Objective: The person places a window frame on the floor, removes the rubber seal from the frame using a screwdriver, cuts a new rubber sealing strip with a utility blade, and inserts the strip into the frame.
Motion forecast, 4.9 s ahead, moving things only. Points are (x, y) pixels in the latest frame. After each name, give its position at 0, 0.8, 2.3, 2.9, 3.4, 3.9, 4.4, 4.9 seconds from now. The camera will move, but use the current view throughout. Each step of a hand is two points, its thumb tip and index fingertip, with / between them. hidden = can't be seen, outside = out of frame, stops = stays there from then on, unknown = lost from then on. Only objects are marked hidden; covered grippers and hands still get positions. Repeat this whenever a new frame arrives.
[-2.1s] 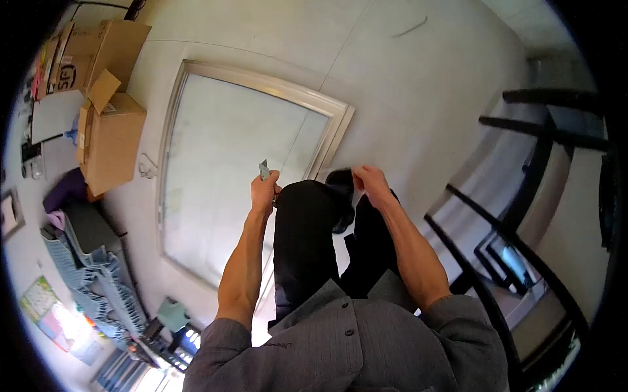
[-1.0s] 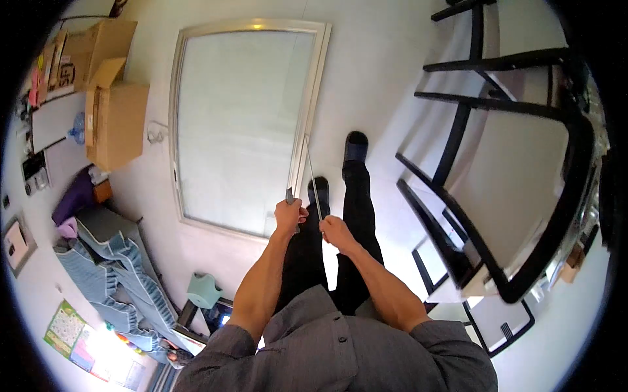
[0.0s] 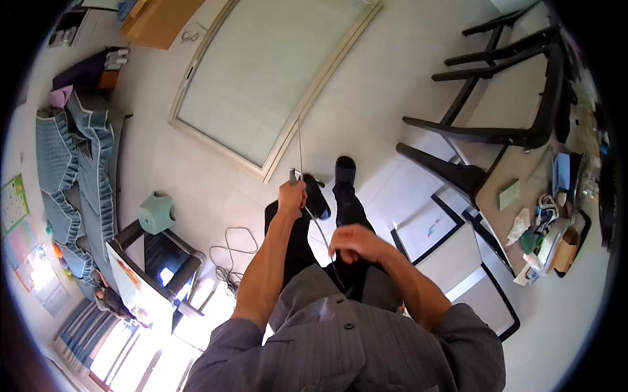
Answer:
metal utility knife: (293, 179) (285, 272) (298, 176) (299, 172) (299, 173) stops
old grey rubber seal: (314, 220) (298, 243) (299, 161) (300, 156) (298, 159) stops
left hand: (305, 183)/(305, 189) (291, 271)/(296, 275) (299, 173)/(304, 173) (300, 169)/(304, 169) (300, 170)/(304, 171) stops
right hand: (334, 241)/(337, 249) (288, 211)/(293, 212) (284, 149)/(288, 149) (282, 146)/(284, 144) stops

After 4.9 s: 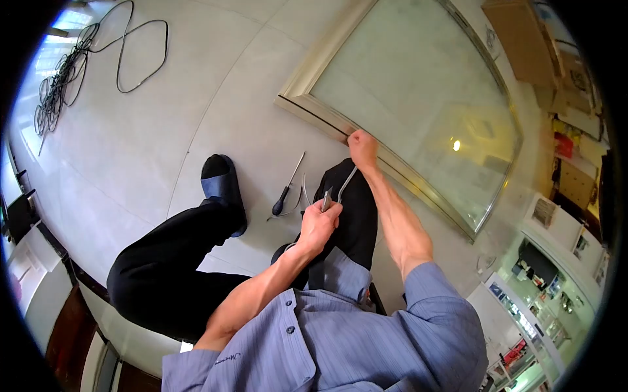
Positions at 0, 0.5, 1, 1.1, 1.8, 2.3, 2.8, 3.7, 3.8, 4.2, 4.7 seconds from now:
metal utility knife: (327, 201) (324, 198) (323, 197) (319, 195) (322, 190) (320, 190) (321, 192) (271, 168) (236, 156) (234, 174) (227, 223)
old grey rubber seal: (345, 183) (343, 184) (345, 182) (343, 181) (348, 179) (337, 172) (345, 178) (247, 114) (226, 129) (284, 146) (261, 223)
left hand: (340, 205)/(337, 214) (337, 205)/(335, 213) (337, 203)/(333, 211) (335, 201)/(333, 210) (337, 194)/(335, 200) (337, 195)/(334, 202) (336, 197)/(334, 203) (288, 164)/(291, 170) (250, 146)/(257, 149) (239, 156)/(248, 152) (250, 220)/(253, 205)
right hand: (354, 135)/(353, 137) (354, 138)/(353, 141) (351, 137)/(354, 139) (352, 138)/(353, 139) (351, 136)/(352, 139) (345, 132)/(346, 137) (342, 135)/(350, 139) (188, 34)/(195, 44) (171, 9)/(175, 20) (311, 85)/(306, 87) (265, 246)/(264, 225)

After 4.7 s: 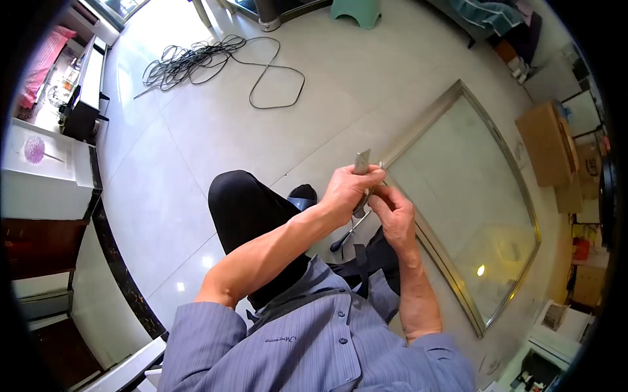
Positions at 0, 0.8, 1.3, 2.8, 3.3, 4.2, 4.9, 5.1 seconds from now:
metal utility knife: (361, 176) (348, 175) (350, 177) (272, 103) (310, 135) (269, 183) (261, 211) (274, 182)
old grey rubber seal: (380, 181) (377, 188) (379, 183) (344, 158) (350, 137) (335, 140) (312, 140) (297, 140)
long black rubber sealing strip: (188, 61) (188, 61) (188, 61) (196, 61) (270, 109) (326, 188) (298, 215) (321, 175)
left hand: (381, 172)/(378, 173) (364, 159)/(365, 161) (363, 158)/(367, 158) (270, 105)/(272, 105) (314, 135)/(316, 139) (276, 186)/(275, 187) (269, 212)/(269, 216) (281, 180)/(283, 188)
right hand: (377, 195)/(376, 188) (385, 208)/(384, 202) (391, 200)/(395, 193) (361, 181)/(357, 187) (348, 157)/(345, 161) (355, 133)/(351, 132) (312, 165)/(308, 168) (295, 165)/(291, 169)

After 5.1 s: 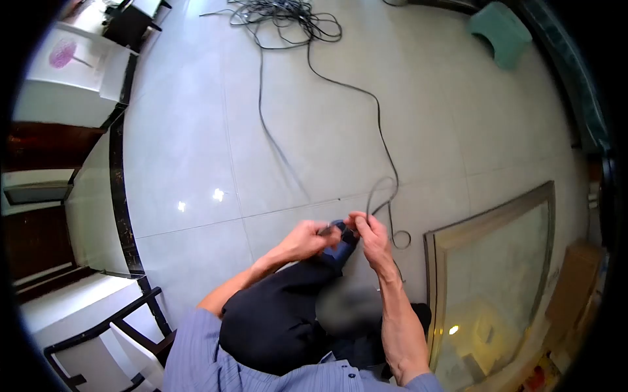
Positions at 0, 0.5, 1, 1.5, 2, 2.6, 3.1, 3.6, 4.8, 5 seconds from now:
metal utility knife: (326, 230) (341, 234) (341, 235) (340, 237) (340, 237) (343, 230) (338, 228) (364, 243) (267, 111) (252, 92)
old grey rubber seal: (381, 182) (397, 201) (370, 199) (369, 201) (369, 201) (378, 190) (567, 214) hidden hidden hidden
long black rubber sealing strip: (378, 208) (373, 196) (366, 204) (365, 202) (368, 202) (394, 208) (370, 194) (402, 220) (435, 306) (441, 343)
left hand: (337, 236)/(334, 243) (358, 219)/(361, 222) (359, 221)/(361, 224) (357, 220)/(359, 225) (358, 221)/(358, 228) (355, 217)/(355, 222) (350, 208)/(351, 212) (379, 233)/(378, 234) (276, 84)/(282, 86) (263, 63)/(273, 69)
right hand: (362, 218)/(354, 216) (383, 223)/(375, 221) (370, 219)/(355, 213) (369, 220)/(352, 212) (368, 220)/(349, 213) (365, 221)/(355, 218) (564, 254)/(563, 255) (382, 267)/(385, 253) outside outside

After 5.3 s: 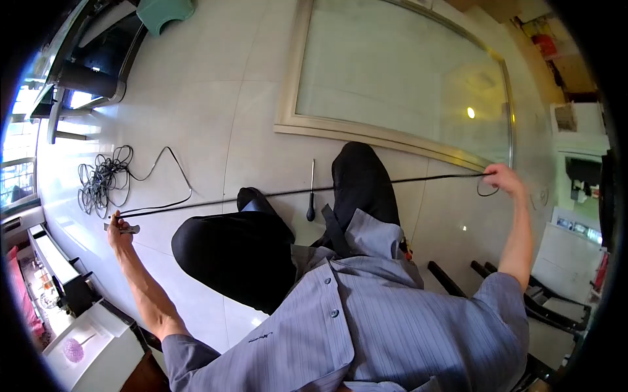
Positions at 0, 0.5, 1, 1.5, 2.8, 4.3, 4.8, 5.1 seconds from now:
metal utility knife: (124, 229) (126, 202) (122, 210) (118, 249) (137, 251) (64, 209) hidden hidden
long black rubber sealing strip: (285, 193) (277, 166) (256, 158) (236, 181) (243, 181) (509, 297) (594, 274) (588, 238)
left hand: (111, 214)/(116, 210) (118, 179)/(122, 177) (119, 187)/(122, 188) (111, 231)/(116, 236) (132, 232)/(135, 236) (92, 225)/(88, 228) outside (590, 135)/(585, 135)
right hand: (486, 177)/(488, 178) (452, 162)/(450, 155) (397, 162)/(395, 156) (358, 138)/(347, 132) (397, 138)/(396, 138) unknown

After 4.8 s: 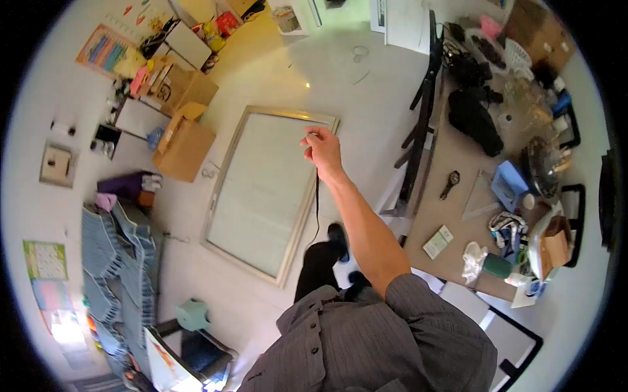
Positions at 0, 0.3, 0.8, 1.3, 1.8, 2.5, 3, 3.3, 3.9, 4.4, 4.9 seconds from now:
metal utility knife: hidden hidden hidden hidden hidden hidden (348, 107) (347, 117) (340, 94) (346, 89) (350, 94)
long black rubber sealing strip: (318, 211) (328, 151) (331, 102) (315, 77) (320, 110) (362, 90) (341, 103) (345, 105) (346, 81) (352, 79) (356, 86)
left hand: (270, 351)/(272, 352) (248, 282)/(250, 284) (246, 211)/(246, 214) (307, 159)/(308, 164) (384, 155)/(388, 158) (388, 113)/(390, 114) (338, 111)/(339, 110) (338, 118)/(338, 119) (330, 93)/(331, 94) (338, 90)/(338, 92) (342, 97)/(343, 97)
right hand: (308, 137)/(305, 130) (337, 85)/(333, 85) (335, 54)/(334, 56) (300, 50)/(301, 54) (305, 58)/(306, 63) (312, 58)/(311, 61) (344, 92)/(341, 98) (349, 91)/(351, 94) (346, 85)/(348, 88) (338, 88)/(340, 91) (343, 94)/(345, 94)

